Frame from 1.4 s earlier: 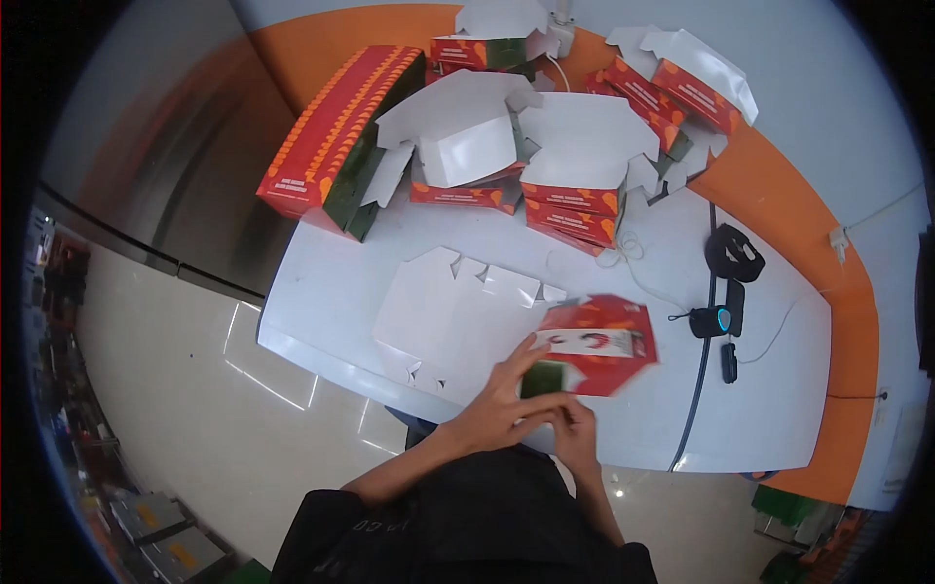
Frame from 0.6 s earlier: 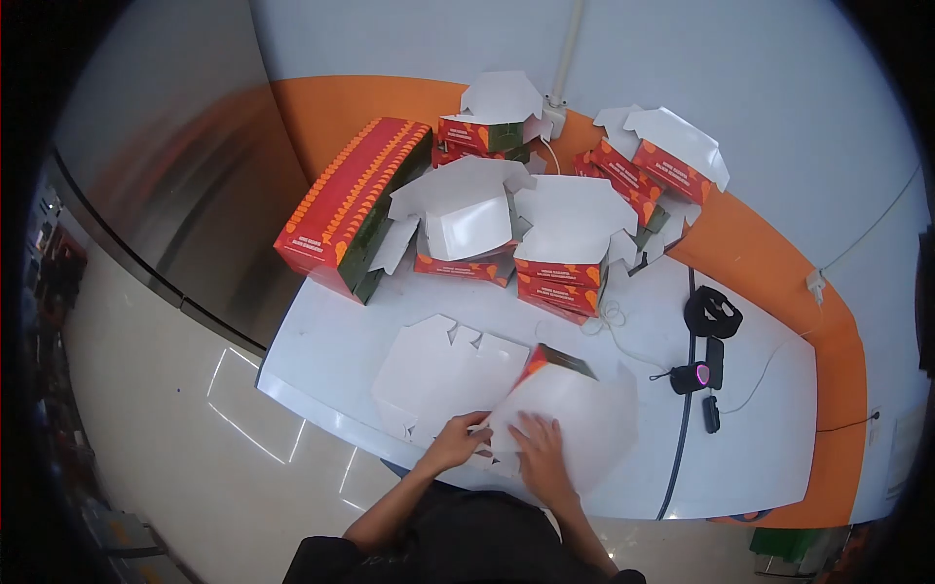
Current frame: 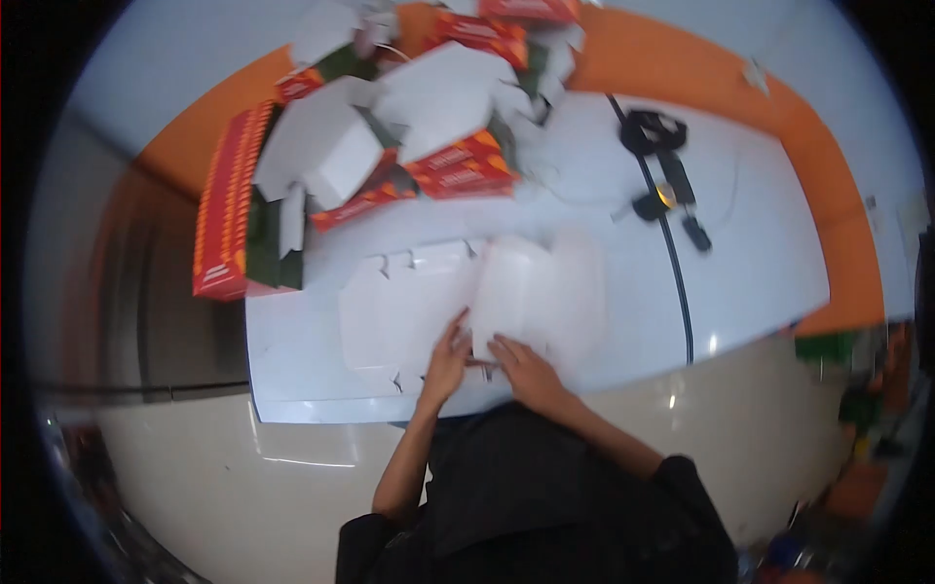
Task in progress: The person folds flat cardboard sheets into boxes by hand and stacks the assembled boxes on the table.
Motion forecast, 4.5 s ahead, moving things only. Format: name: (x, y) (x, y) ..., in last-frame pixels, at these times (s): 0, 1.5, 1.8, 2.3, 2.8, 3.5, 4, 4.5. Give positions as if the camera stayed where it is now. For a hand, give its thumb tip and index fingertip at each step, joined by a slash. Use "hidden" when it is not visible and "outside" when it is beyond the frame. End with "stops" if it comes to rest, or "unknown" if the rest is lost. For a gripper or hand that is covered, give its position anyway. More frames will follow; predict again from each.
red and green cardboard box: (533, 304) (489, 296) (501, 304) (511, 314) (509, 289) (431, 89) stops
left hand: (468, 341)/(464, 310) (471, 317)/(472, 318) (482, 337)/(485, 332) (496, 346)/(498, 348) (510, 335)/(510, 325) (484, 235)/(459, 181) (444, 397)/(448, 364) (442, 361)/(444, 356)
right hand: (509, 374)/(493, 343) (559, 364)/(547, 333) (526, 331)/(521, 306) (531, 319)/(539, 308) (530, 327)/(528, 313) (535, 357)/(550, 312) (497, 386)/(480, 360) (511, 345)/(519, 336)

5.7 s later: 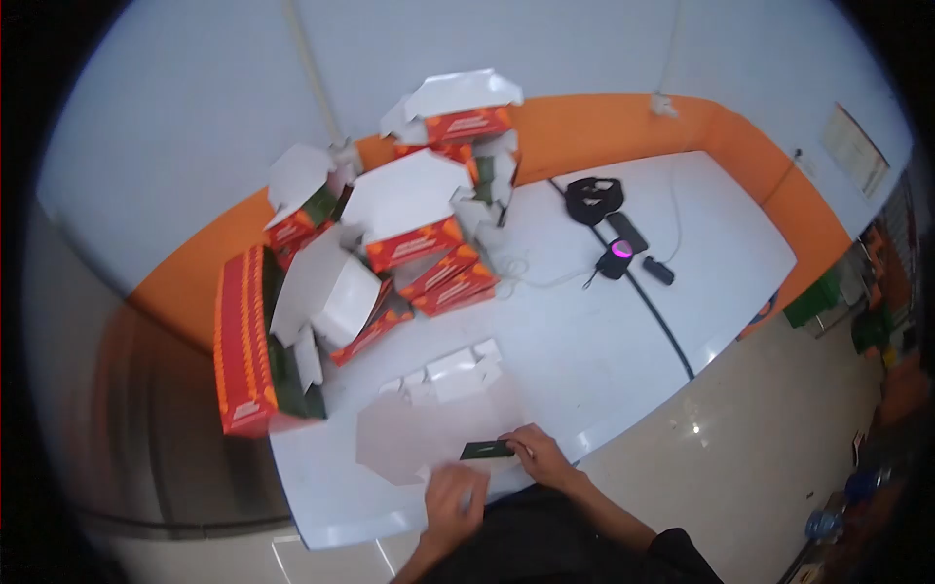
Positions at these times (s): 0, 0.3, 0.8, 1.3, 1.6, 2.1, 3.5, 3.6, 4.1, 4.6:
red and green cardboard box: (438, 423) (435, 409) (468, 406) (478, 413) (506, 421) (472, 403) (434, 418) (435, 419) (449, 398) (436, 376)
left hand: (488, 476)/(487, 472) (431, 464)/(424, 459) (462, 436)/(457, 420) (471, 459)/(469, 446) (488, 498)/(455, 470) (474, 461)/(469, 443) (409, 455)/(404, 453) (406, 456)/(403, 457) (425, 455)/(426, 461) (464, 444)/(457, 433)
right hand: (509, 448)/(502, 440) (497, 442)/(490, 432) (500, 440)/(490, 428) (494, 458)/(485, 448) (481, 462)/(475, 443) (477, 484)/(456, 437) (464, 462)/(451, 449) (481, 447)/(469, 433) (450, 422)/(449, 409) (456, 472)/(461, 408)

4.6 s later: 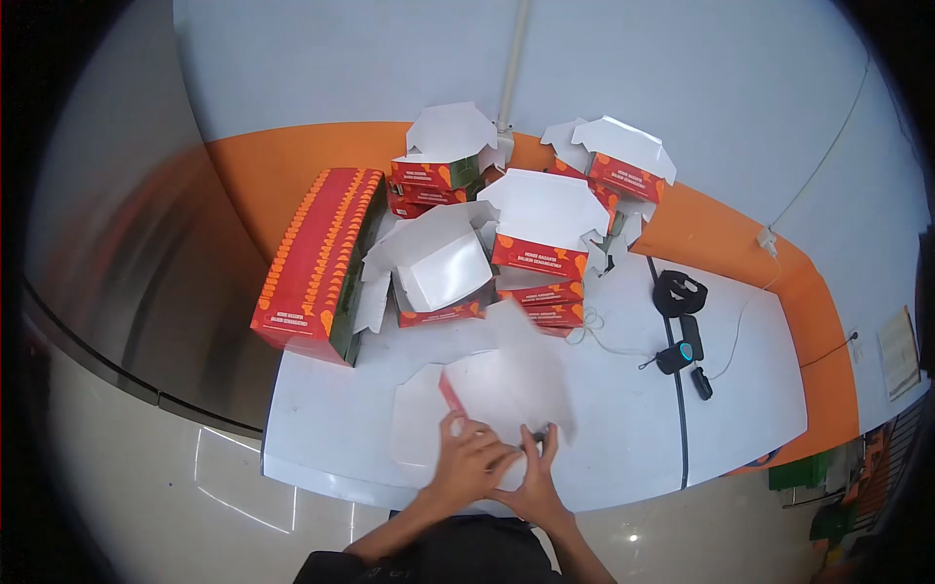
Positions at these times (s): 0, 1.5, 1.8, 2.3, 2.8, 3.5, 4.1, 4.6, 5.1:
red and green cardboard box: (508, 387) (544, 214) stops
red and green cardboard box: (418, 419) (473, 417) (474, 417) (471, 426) (459, 414) (522, 425) (447, 418) (546, 434) (578, 422)
left hand: (514, 461)/(511, 449) (494, 456)/(494, 452) (478, 468)/(480, 467) (491, 472)/(492, 468) (473, 512)/(482, 494) (578, 480)/(584, 460) (543, 475)/(510, 456) (595, 487)/(549, 443) (645, 435)/(643, 429)
right hand: (485, 482)/(523, 427) (537, 468)/(547, 457) (533, 475)/(537, 463) (522, 480)/(525, 467) (537, 483)/(534, 477) (591, 478)/(579, 465) (702, 357)/(710, 348) (680, 445)/(682, 415) (654, 451)/(651, 445)

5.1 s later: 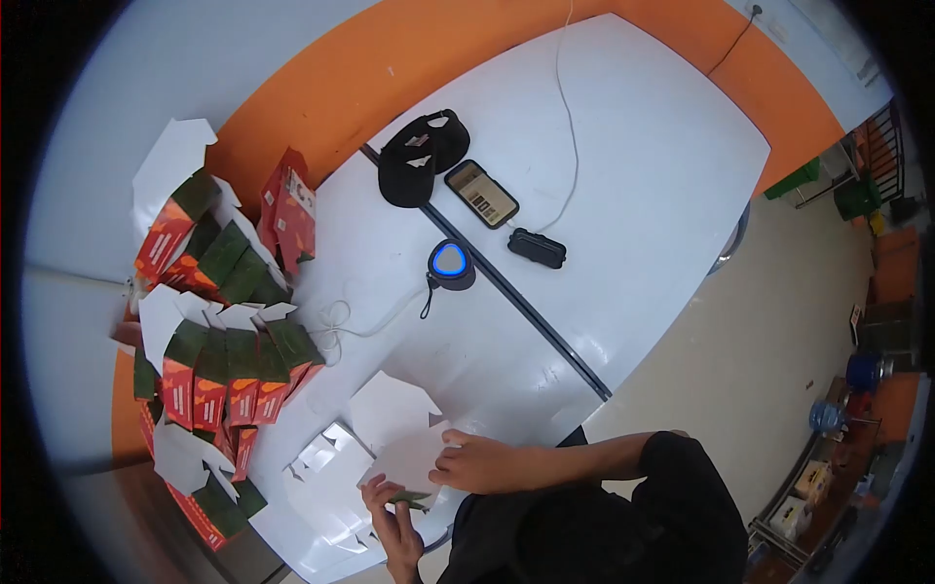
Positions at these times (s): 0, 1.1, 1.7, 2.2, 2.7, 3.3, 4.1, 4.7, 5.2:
red and green cardboard box: (400, 438) (420, 426) (440, 447) (437, 491) (419, 476) (226, 521) hidden hidden hidden
red and green cardboard box: (324, 489) (324, 489) (324, 489) (324, 489) (324, 489) (324, 489) (324, 489) (348, 486) (374, 477)
left hand: (401, 501)/(398, 492) (406, 489)/(390, 482) (434, 501)/(426, 487) (437, 523)/(436, 527) (428, 523)/(433, 519) (259, 551)/(250, 545) (416, 543)/(381, 507) (398, 515)/(395, 514) (422, 508)/(420, 503)
right hand: (454, 481)/(442, 479) (440, 447)/(428, 444) (458, 488)/(429, 476) (456, 524)/(434, 512) (427, 495)/(414, 482) (404, 525)/(371, 493) (450, 495)/(425, 470) (430, 489)/(417, 488) (453, 484)/(446, 484)

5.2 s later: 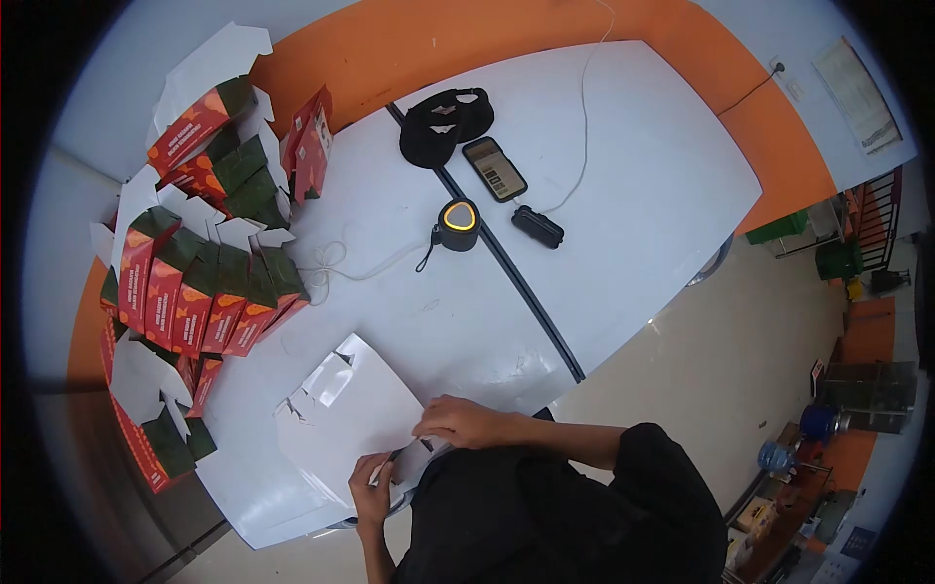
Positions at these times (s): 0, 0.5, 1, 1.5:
left hand: (389, 463)/(387, 458) (360, 458)/(363, 455) (374, 440)/(374, 435) (371, 441)/(374, 439)
right hand: (429, 437)/(420, 437) (393, 443)/(370, 443) (396, 430)/(370, 420) (399, 435)/(377, 427)

